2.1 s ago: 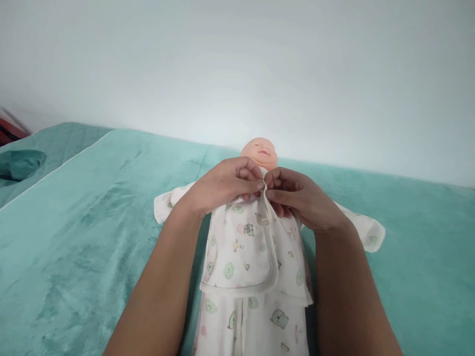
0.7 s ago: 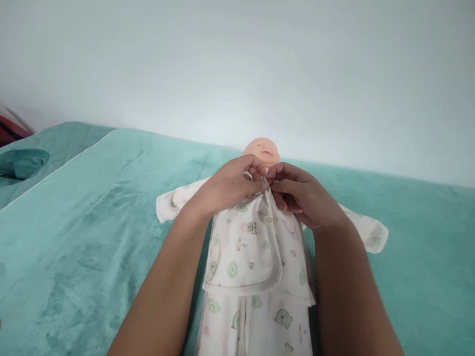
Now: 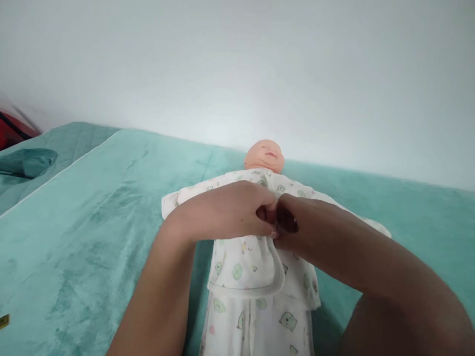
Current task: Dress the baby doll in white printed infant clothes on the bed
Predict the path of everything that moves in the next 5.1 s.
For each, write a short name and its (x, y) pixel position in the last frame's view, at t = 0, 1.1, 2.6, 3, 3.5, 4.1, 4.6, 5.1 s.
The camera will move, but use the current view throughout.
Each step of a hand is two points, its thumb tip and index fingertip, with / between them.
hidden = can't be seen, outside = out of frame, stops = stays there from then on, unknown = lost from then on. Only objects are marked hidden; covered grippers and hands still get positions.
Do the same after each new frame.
left hand: (275, 229)/(264, 234) (280, 219)/(284, 219) (262, 231)/(273, 229) (266, 233)/(270, 230) (263, 231)/(269, 231) (259, 230)/(265, 232) (262, 227)/(262, 228) (266, 224)/(267, 227)
right hand: (286, 234)/(291, 237) (284, 224)/(286, 236) (276, 223)/(271, 228) (276, 223)/(269, 225) (276, 228)/(269, 233) (276, 231)/(272, 241) (272, 230)/(269, 235) (271, 227)/(271, 233)

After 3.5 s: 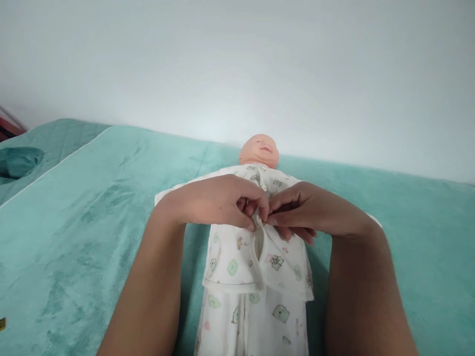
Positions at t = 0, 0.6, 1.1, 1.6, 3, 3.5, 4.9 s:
left hand: (255, 226)/(263, 226) (252, 225)/(259, 227) (255, 222)/(255, 223) (259, 219)/(260, 222) (262, 227)/(253, 222) (261, 192)/(257, 190) (196, 285)/(203, 284)
right hand: (269, 223)/(263, 228) (269, 226)/(266, 236) (265, 224)/(262, 230) (264, 222)/(264, 228) (265, 220)/(261, 223) (268, 193)/(270, 202) (301, 299)/(291, 285)

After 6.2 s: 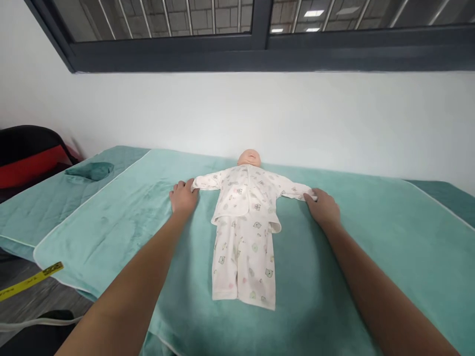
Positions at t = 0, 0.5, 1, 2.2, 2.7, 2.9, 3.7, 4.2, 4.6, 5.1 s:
left hand: (196, 189)/(194, 181) (187, 190)/(190, 181) (183, 192)/(185, 183) (189, 190)/(192, 182) stops
right hand: (307, 196)/(311, 193) (313, 196)/(317, 194) (323, 198)/(324, 185) (252, 171)/(249, 168) (252, 172)/(245, 167) (252, 173)/(245, 169) (252, 169)/(249, 165) (253, 166)/(251, 164) (250, 167)/(247, 167) (251, 168)/(247, 166)

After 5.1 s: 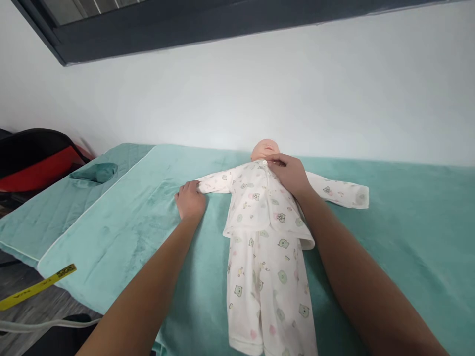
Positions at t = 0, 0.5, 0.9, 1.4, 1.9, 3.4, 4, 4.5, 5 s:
left hand: (196, 192)/(200, 184) (196, 193)/(200, 184) (196, 193)/(200, 184) (193, 193)/(197, 181) (231, 230)/(234, 213) (214, 199)/(205, 185) (207, 202)/(197, 187) (224, 190)/(223, 176) (213, 186)/(210, 181)
right hand: (270, 165)/(264, 163) (272, 167)/(265, 163) (272, 167)/(263, 165) (271, 192)/(267, 175) (285, 258)/(292, 225) (320, 206)/(336, 189) (343, 206)/(353, 195) (311, 196)/(315, 180) (322, 194)/(336, 184)

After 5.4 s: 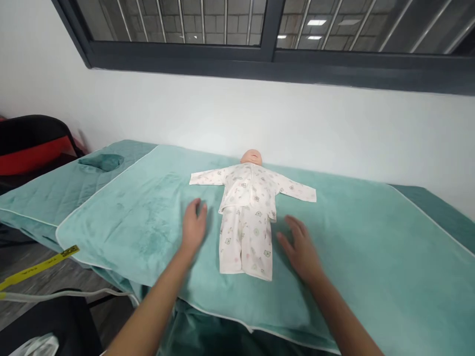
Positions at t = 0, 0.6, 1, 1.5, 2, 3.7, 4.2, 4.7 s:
white printed baby shirt: (249, 187) (249, 187) (249, 187) (249, 187) (249, 187) (253, 180) (252, 177) (252, 181)
white printed baby pants: (246, 241) (246, 240) (246, 241) (245, 237) (246, 238) (247, 236) stops
left hand: (203, 202)/(198, 195) (232, 271)/(238, 267) (221, 264)/(230, 259) (238, 264)/(246, 250) (246, 272)/(254, 257) (241, 184)/(240, 177) (240, 180)/(239, 174) (234, 188)/(236, 183)
right hand: (284, 229)/(289, 215) (275, 282)/(272, 286) (264, 288)/(265, 290) (253, 271)/(255, 248) (260, 285)/(255, 261) (263, 192)/(271, 182) (262, 188)/(272, 178) (257, 206)/(271, 193)

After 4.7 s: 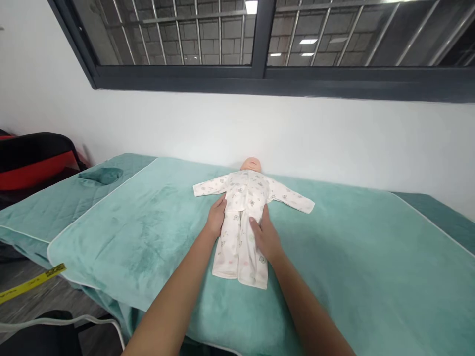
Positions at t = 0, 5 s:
white printed baby pants: (241, 246) (251, 238)
left hand: (229, 200)/(231, 194) outside

